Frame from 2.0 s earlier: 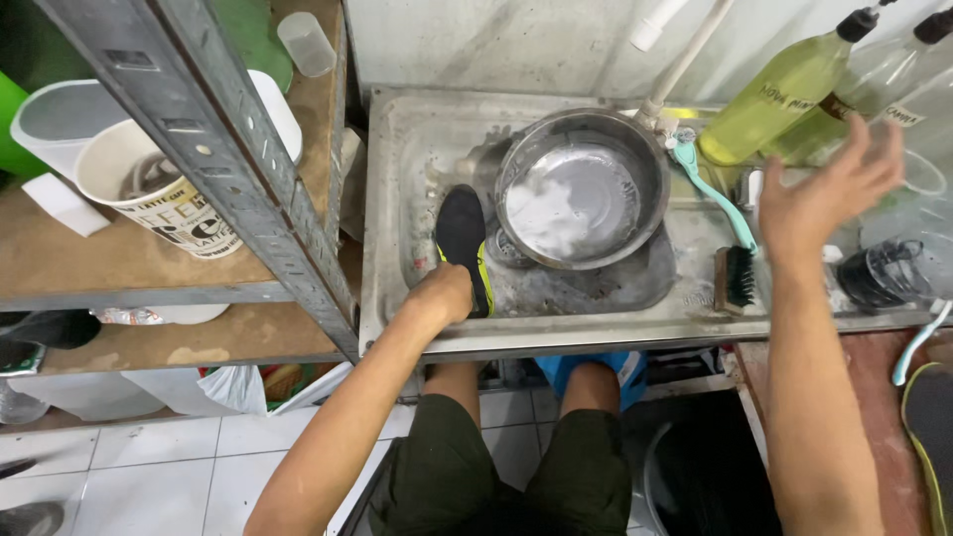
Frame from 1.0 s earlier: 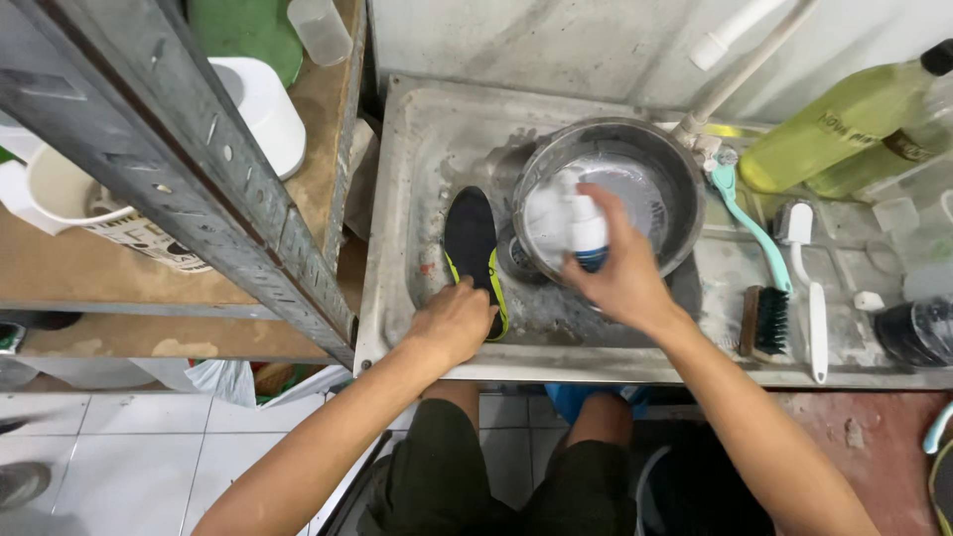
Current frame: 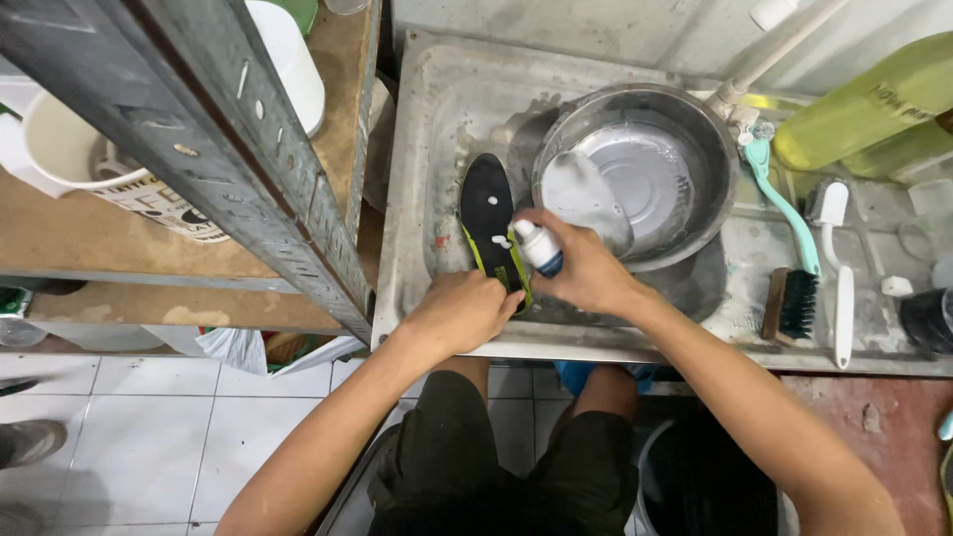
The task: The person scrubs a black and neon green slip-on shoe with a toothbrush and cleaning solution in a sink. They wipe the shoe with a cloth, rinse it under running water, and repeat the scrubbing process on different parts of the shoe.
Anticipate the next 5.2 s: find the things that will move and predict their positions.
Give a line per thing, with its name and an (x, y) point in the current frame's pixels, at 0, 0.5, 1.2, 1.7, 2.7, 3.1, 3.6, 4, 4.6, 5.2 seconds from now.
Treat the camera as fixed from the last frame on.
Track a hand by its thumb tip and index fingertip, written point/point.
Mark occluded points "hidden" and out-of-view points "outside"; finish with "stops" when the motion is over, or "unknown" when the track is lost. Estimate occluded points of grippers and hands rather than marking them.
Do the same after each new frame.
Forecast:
black and neon green insole: (491, 234) (491, 236) (491, 239) (505, 249) (485, 201) (510, 200) (502, 203) (495, 206) (508, 213) (511, 203)
small white pump bottle with blue label: (541, 250) (515, 189) (534, 259) (920, 243) (931, 262) stops
mint green long-handled brush: (788, 207) (788, 207) (788, 207) (788, 207) (786, 195) (609, 226) (518, 256) (517, 264) (528, 280) (539, 284)
left hand: (523, 303)/(487, 336) (517, 314)/(491, 334) (520, 314)/(492, 330) (529, 316)/(483, 340) (509, 328)/(502, 330) (566, 306)/(537, 295) (571, 305)/(519, 305) (578, 318)/(523, 311) (591, 317)/(526, 312) (589, 306)/(534, 305)
right hand: (538, 287)/(516, 228) (500, 218)/(497, 162) (532, 292)/(508, 246) (903, 223)/outside (834, 215)/(825, 193) (641, 245)/(623, 217) (535, 260)/(513, 234) (533, 260)/(512, 232) (527, 274)/(506, 235) (590, 319)/(564, 275)

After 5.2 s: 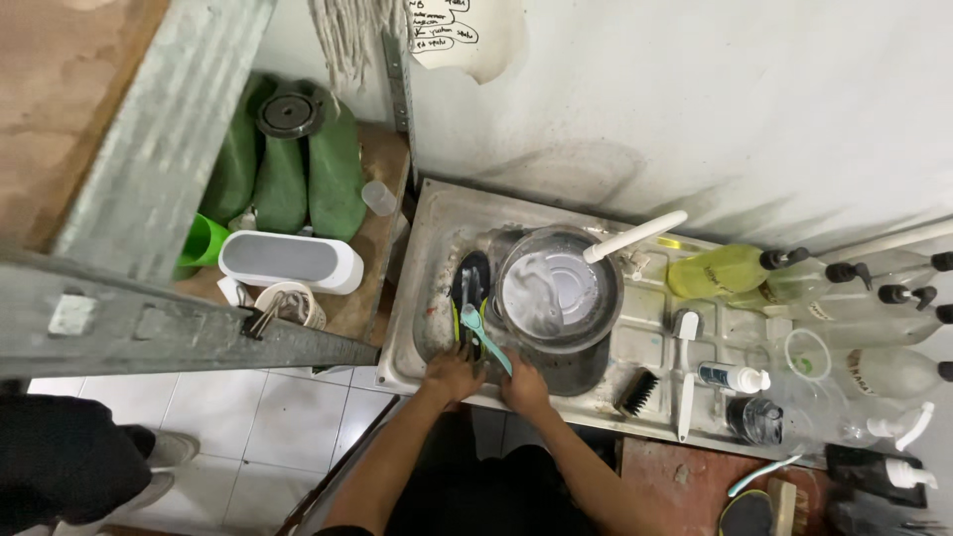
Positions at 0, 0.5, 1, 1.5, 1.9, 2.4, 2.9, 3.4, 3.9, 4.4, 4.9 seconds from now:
mint green long-handled brush: (488, 344) (487, 340) (490, 341) (485, 302) (489, 298) (489, 298) (494, 341) (489, 348) (545, 327) (476, 285) (485, 301)
left hand: (499, 373)/(478, 361) (509, 397)/(485, 366) (510, 433)/(481, 365) (510, 427)/(474, 392) (509, 433)/(479, 376) (504, 431)/(472, 393) (505, 431)/(477, 371) (502, 430)/(476, 397) (501, 430)/(477, 368) stops
right hand: (504, 378)/(496, 347) (501, 374)/(493, 341) (501, 378)/(491, 341) (486, 308)/(474, 280) (484, 304)/(482, 273) (487, 306)/(480, 277) (492, 351)/(484, 330) (485, 361)/(479, 332) (540, 327)/(532, 305) (473, 291)/(465, 262) (479, 305)/(476, 281)

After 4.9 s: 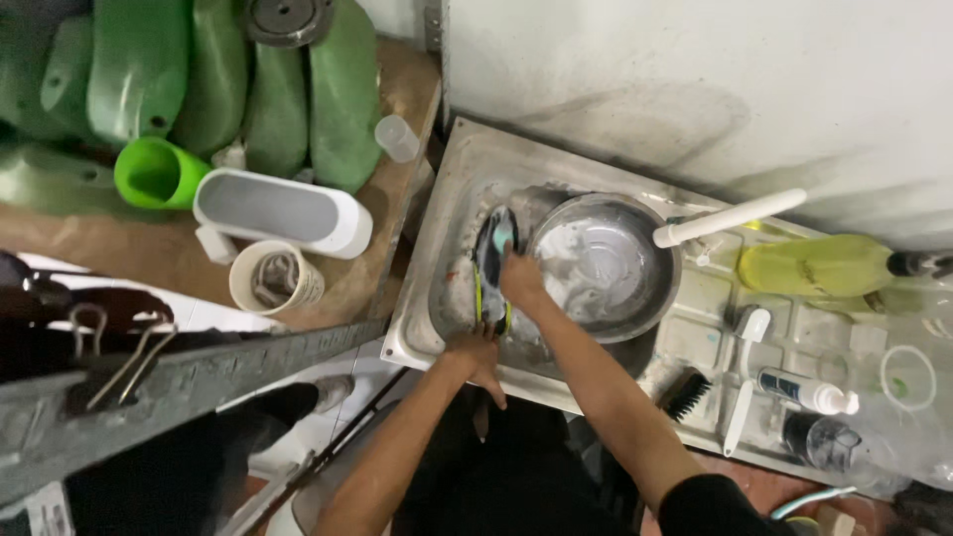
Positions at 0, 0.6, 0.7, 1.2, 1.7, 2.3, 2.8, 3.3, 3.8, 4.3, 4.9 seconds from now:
black and neon green insole: (491, 274) (492, 269) (493, 272) (491, 271) (490, 265) (496, 278) (482, 260) (481, 267) (479, 265) stops
mint green long-handled brush: (514, 266) (516, 281) (516, 257) (510, 269) (498, 310) (517, 262) (577, 295) (503, 268) (509, 302) (508, 301) (505, 292)
left hand: (517, 423)/(498, 348) (519, 423)/(498, 345) (519, 423)/(501, 341) (520, 428)/(497, 351) (521, 420)/(495, 365) (525, 435)/(493, 375) (515, 340)/(508, 298) (500, 340)/(483, 293) (483, 316)/(482, 285) (485, 326)/(485, 288) (482, 316)/(484, 290)
right hand: (508, 272)/(506, 244) (510, 283)/(510, 255) (509, 254)/(514, 224) (504, 272)/(502, 241) (490, 321)/(488, 310) (511, 265)/(516, 233) (569, 298)/(568, 274) (500, 273)/(494, 244) (506, 308)/(496, 281) (502, 310)/(503, 308) (503, 310)/(493, 282)

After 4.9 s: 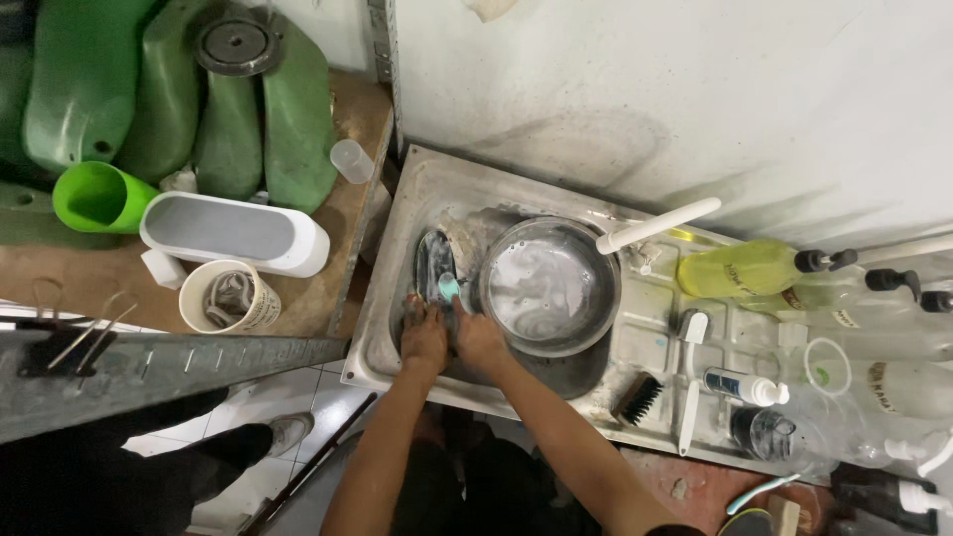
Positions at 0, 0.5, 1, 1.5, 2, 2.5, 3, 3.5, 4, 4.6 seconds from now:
black and neon green insole: (438, 284) (442, 298) (441, 298) (441, 304) (435, 297) (440, 300) (445, 304) (440, 297) stops
mint green long-handled brush: (465, 316) (470, 329) (460, 287) (461, 293) (468, 337) (462, 304) (470, 298) (472, 336) (453, 290) (460, 322)
left hand: (443, 340)/(444, 314) (485, 379)/(459, 342) (487, 378)/(460, 338) (486, 380)/(460, 339) (482, 381)/(459, 338) (490, 381)/(463, 337) (483, 387)/(464, 342) (481, 380)/(459, 339) stops
right hand: (463, 333)/(453, 306) (469, 345)/(457, 314) (457, 309)/(455, 296) (463, 306)/(444, 269) (466, 356)/(464, 355) (464, 321)/(450, 293) (467, 312)/(458, 273) (470, 355)/(461, 336) (446, 296)/(434, 275) (451, 329)/(437, 304)

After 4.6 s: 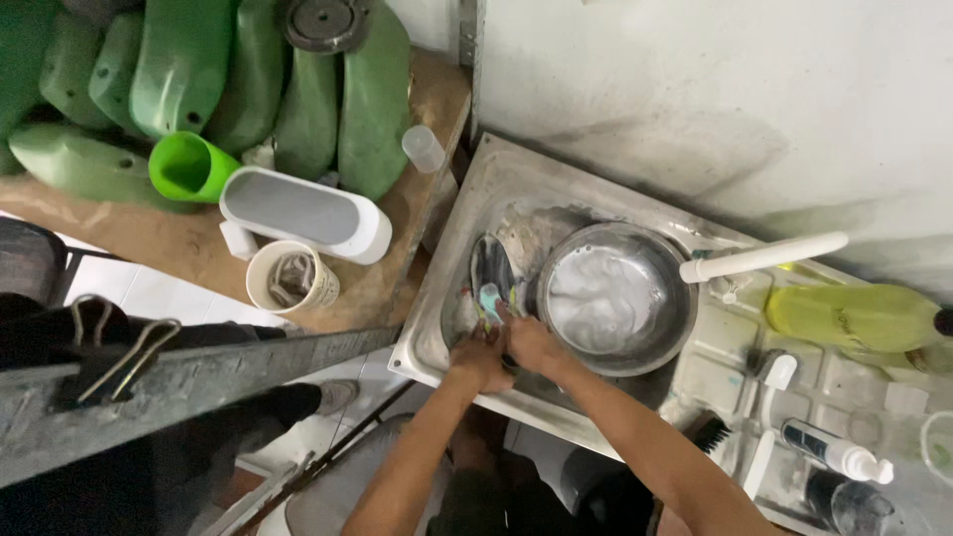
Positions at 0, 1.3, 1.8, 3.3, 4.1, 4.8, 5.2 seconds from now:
black and neon green insole: (491, 293) (512, 319) (499, 280) (491, 295) stops
mint green long-handled brush: (511, 325) (606, 337) (597, 344) (525, 342) (512, 324) (506, 323) (510, 312)
left hand: (524, 388)/(510, 336) (501, 271)/(501, 266) (504, 345)/(492, 346) (520, 381)/(504, 347) stops
right hand: (501, 330)/(490, 302) (597, 342)/(592, 319) (588, 344)/(584, 320) (526, 354)/(520, 344) (509, 330)/(501, 328) (499, 337)/(497, 328) (504, 325)/(501, 313)

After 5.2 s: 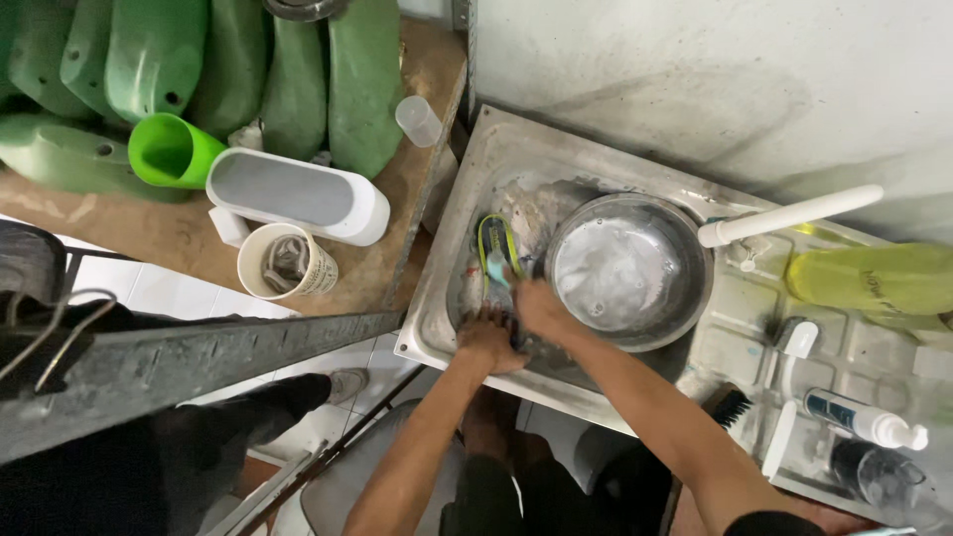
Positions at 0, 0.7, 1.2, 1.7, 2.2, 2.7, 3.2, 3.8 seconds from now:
mint green long-handled brush: (518, 292) (518, 302) (572, 298) (525, 316) (515, 266) (518, 263) (512, 303) (520, 264)
right hand: (513, 306)/(509, 294) (516, 312)/(512, 307) (565, 301)/(558, 280) (523, 320)/(510, 297) (511, 274)/(501, 254) (517, 272)/(507, 240) (509, 316)/(506, 314) (520, 266)/(515, 235)

